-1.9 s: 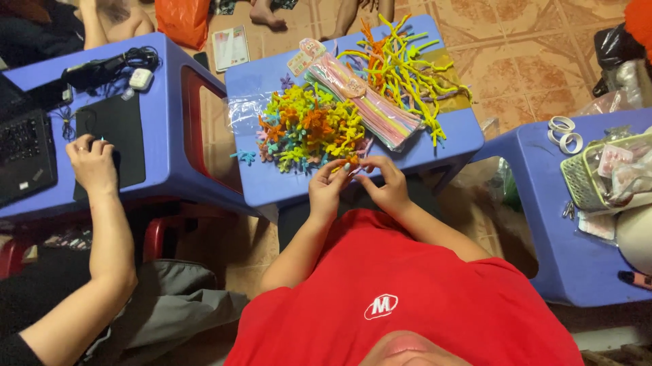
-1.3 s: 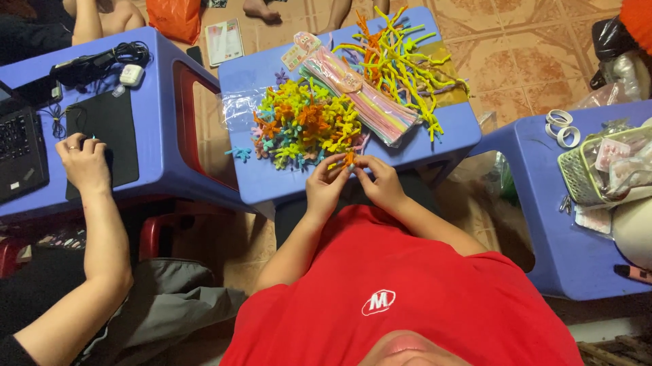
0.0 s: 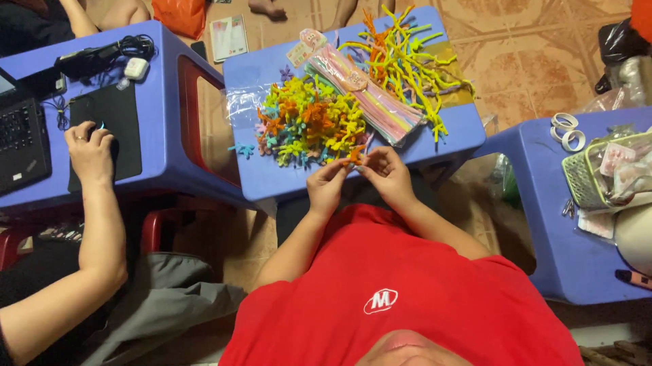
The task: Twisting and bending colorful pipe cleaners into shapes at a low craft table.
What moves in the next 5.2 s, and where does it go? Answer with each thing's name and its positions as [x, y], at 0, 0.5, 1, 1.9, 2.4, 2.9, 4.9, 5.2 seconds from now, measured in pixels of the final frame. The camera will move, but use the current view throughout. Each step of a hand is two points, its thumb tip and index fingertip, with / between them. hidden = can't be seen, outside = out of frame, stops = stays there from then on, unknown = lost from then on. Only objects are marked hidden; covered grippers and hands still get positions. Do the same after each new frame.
orange pipe cleaner: [354, 156] [357, 159] [358, 160] [357, 157] [335, 134] hidden [314, 108] [314, 108]
left hand: [350, 166]/[350, 157] [355, 165]/[351, 157] [356, 167]/[353, 158] [359, 169]/[354, 159] [330, 156]/[331, 146] [315, 112]/[321, 100] [359, 202]/[367, 199] [361, 206]/[368, 203]
right hand: [359, 166]/[369, 152] [358, 168]/[358, 162] [360, 166]/[361, 161] [360, 164]/[361, 162] [371, 160]/[371, 147] [367, 161]/[364, 152] unknown

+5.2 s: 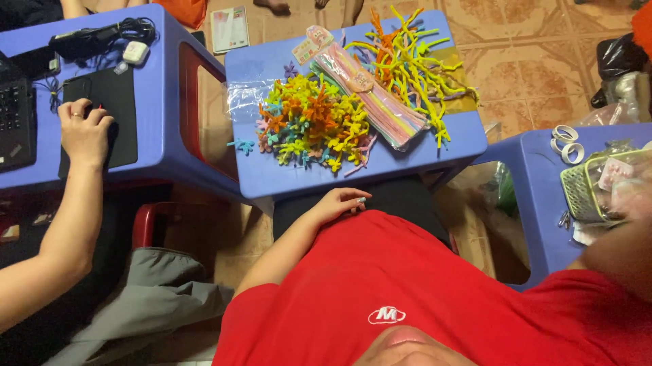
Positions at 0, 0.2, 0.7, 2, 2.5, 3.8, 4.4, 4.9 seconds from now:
yellow pipe cleaner: hidden hidden hidden hidden hidden [363, 266] [376, 227] [400, 187]
left hand: [362, 199]/[370, 197] [364, 200]/[372, 198] [366, 201]/[369, 196] [362, 196]/[362, 199] [360, 198]/[360, 201] [359, 195]/[361, 202] [359, 190]/[364, 201] [360, 197]/[358, 204]
right hand: [595, 182]/[544, 178] [459, 177]/[442, 162] [373, 194]/[368, 190] [421, 58]/[420, 59] [429, 43]/[422, 37] [427, 282]/[407, 320] [357, 231]/[336, 231] [351, 200]/[360, 201]

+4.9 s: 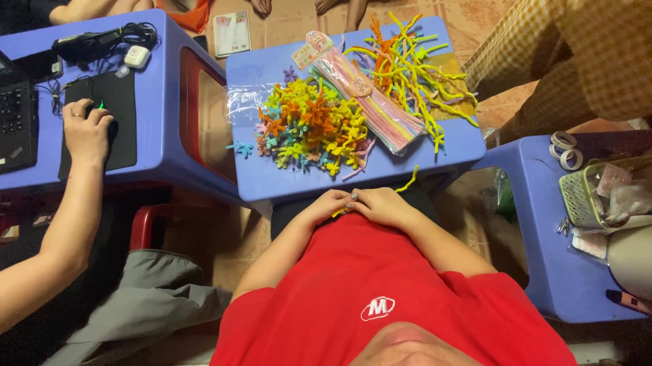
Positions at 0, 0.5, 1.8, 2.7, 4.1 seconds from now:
yellow pipe cleaner: [397, 190] [405, 188] [406, 175] [349, 184] [350, 186]
left hand: [358, 201]/[356, 208] [357, 200]/[356, 209] [357, 203]/[359, 199] [348, 174]/[346, 174] [348, 177]/[347, 178]
right hand: [349, 203]/[358, 204] [352, 205]/[355, 197] [359, 187]/[354, 185] [351, 186]/[348, 182] [347, 193]/[344, 187]

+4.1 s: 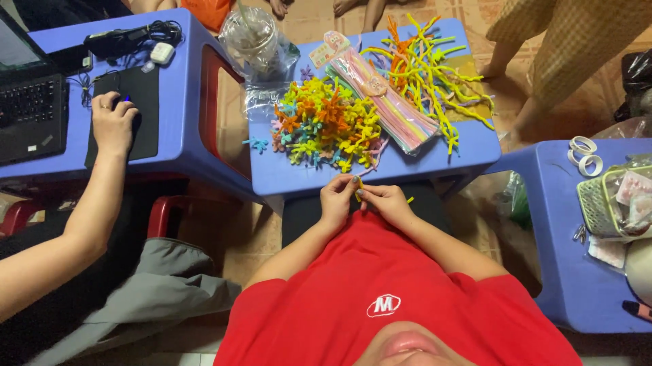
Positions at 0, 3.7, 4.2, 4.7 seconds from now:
yellow pipe cleaner: [361, 186] [214, 232] [213, 226] [161, 240]
left hand: [360, 177]/[359, 178] [161, 196]/[163, 187] [168, 200]/[164, 188] [104, 259]/[76, 269]

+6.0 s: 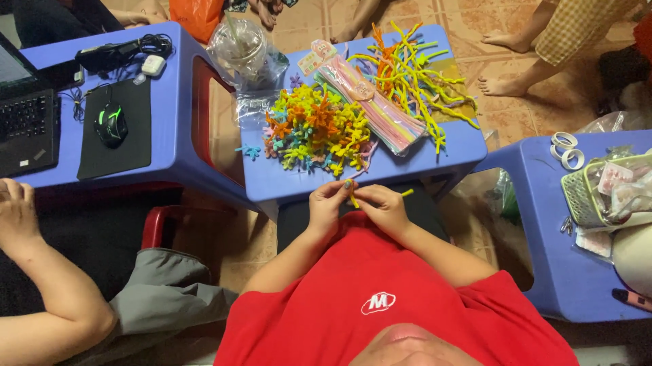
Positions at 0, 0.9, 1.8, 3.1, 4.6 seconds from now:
yellow pipe cleaner: [354, 198] [368, 218] [367, 218] [391, 162] [358, 190]
right hand: [354, 199]/[352, 194] [361, 185]/[357, 183] [356, 184]/[358, 184] [355, 187]/[355, 182] [353, 193]/[355, 187]

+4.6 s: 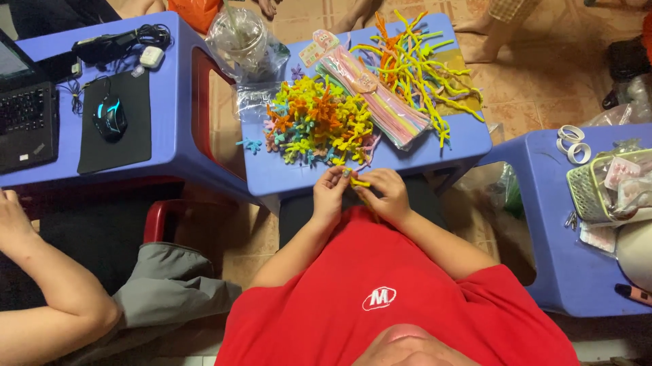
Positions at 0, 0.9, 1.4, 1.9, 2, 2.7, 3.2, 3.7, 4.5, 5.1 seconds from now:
yellow pipe cleaner: [360, 183] [362, 200] [367, 166] [371, 171] [367, 179] [356, 178] [354, 195] [356, 194] [362, 174] [369, 198]
left hand: [348, 172]/[345, 166] [353, 173]/[354, 171] [356, 178]/[354, 173] [356, 182]/[356, 177] [359, 186]/[359, 180] [348, 175]/[351, 172] [354, 177]/[354, 171] [356, 178]/[352, 168] [359, 180]/[356, 171] [363, 192]/[365, 190]
right hand: [354, 187]/[357, 181] [357, 181]/[354, 178] [358, 178]/[358, 175] [367, 179]/[364, 170] [365, 178]/[360, 173] [353, 192]/[353, 187] [362, 182]/[357, 181] [365, 181]/[359, 180] [357, 182]/[359, 178] [365, 185]/[364, 183]

